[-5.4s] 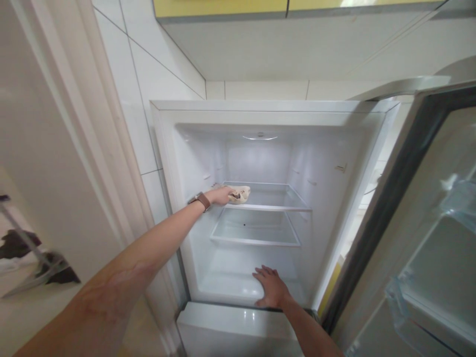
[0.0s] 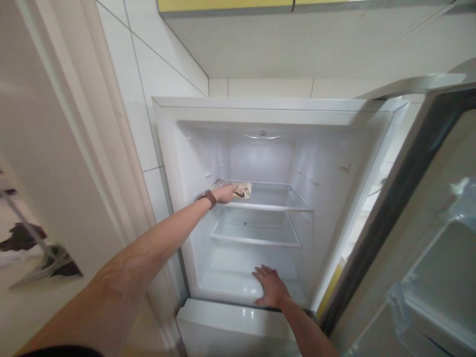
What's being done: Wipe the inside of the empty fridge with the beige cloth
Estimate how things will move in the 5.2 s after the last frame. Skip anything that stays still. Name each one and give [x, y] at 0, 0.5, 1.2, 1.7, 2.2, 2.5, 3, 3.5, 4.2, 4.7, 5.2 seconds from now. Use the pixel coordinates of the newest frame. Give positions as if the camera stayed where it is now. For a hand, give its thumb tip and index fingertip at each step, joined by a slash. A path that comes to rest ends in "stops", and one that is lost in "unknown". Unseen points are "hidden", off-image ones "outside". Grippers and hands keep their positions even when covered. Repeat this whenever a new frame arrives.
beige patterned cloth: [238, 189] [238, 194] [257, 195] [258, 193] [259, 188] [259, 185] [259, 180] [258, 182] [263, 190] [270, 195] [272, 193]
left hand: [233, 197]/[243, 198] [235, 202]/[247, 197] [260, 203]/[268, 203] [261, 200]/[268, 201] unknown

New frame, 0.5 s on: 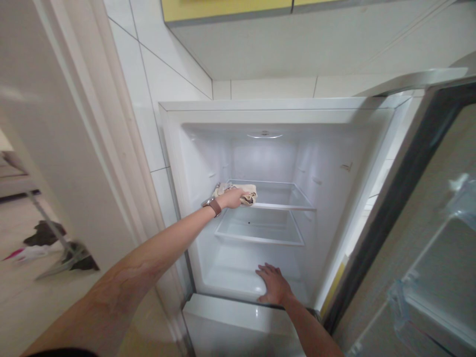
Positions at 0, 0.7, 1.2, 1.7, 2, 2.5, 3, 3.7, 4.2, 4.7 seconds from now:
beige patterned cloth: [241, 193] [259, 194] [261, 192] [262, 187] [262, 185] [262, 180] [261, 181] [265, 189] [273, 194] [274, 192]
left hand: [238, 201]/[250, 196] [263, 202]/[271, 202] [263, 199]/[271, 200] unknown

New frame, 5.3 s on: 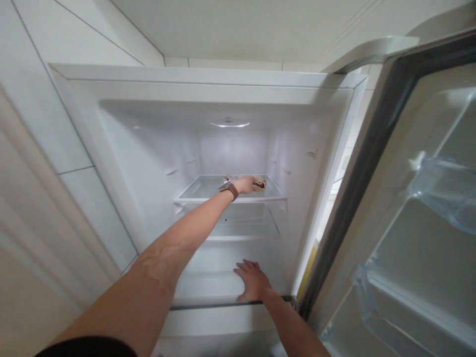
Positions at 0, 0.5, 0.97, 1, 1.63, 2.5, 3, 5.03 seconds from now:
beige patterned cloth: [248, 182] [250, 176] [251, 173] [251, 174] [250, 179] [256, 183] [260, 186] [253, 178]
left hand: [253, 190]/[258, 189] [259, 184]/[259, 181] [261, 183]/[263, 180] [261, 183]/[263, 180] [256, 187]/[263, 183] unknown

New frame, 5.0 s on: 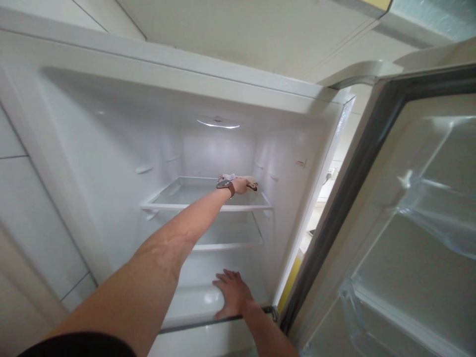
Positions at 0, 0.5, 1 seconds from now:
beige patterned cloth: [239, 182] [234, 191] hidden
left hand: [245, 191]/[251, 188] [235, 199]/[247, 193] unknown

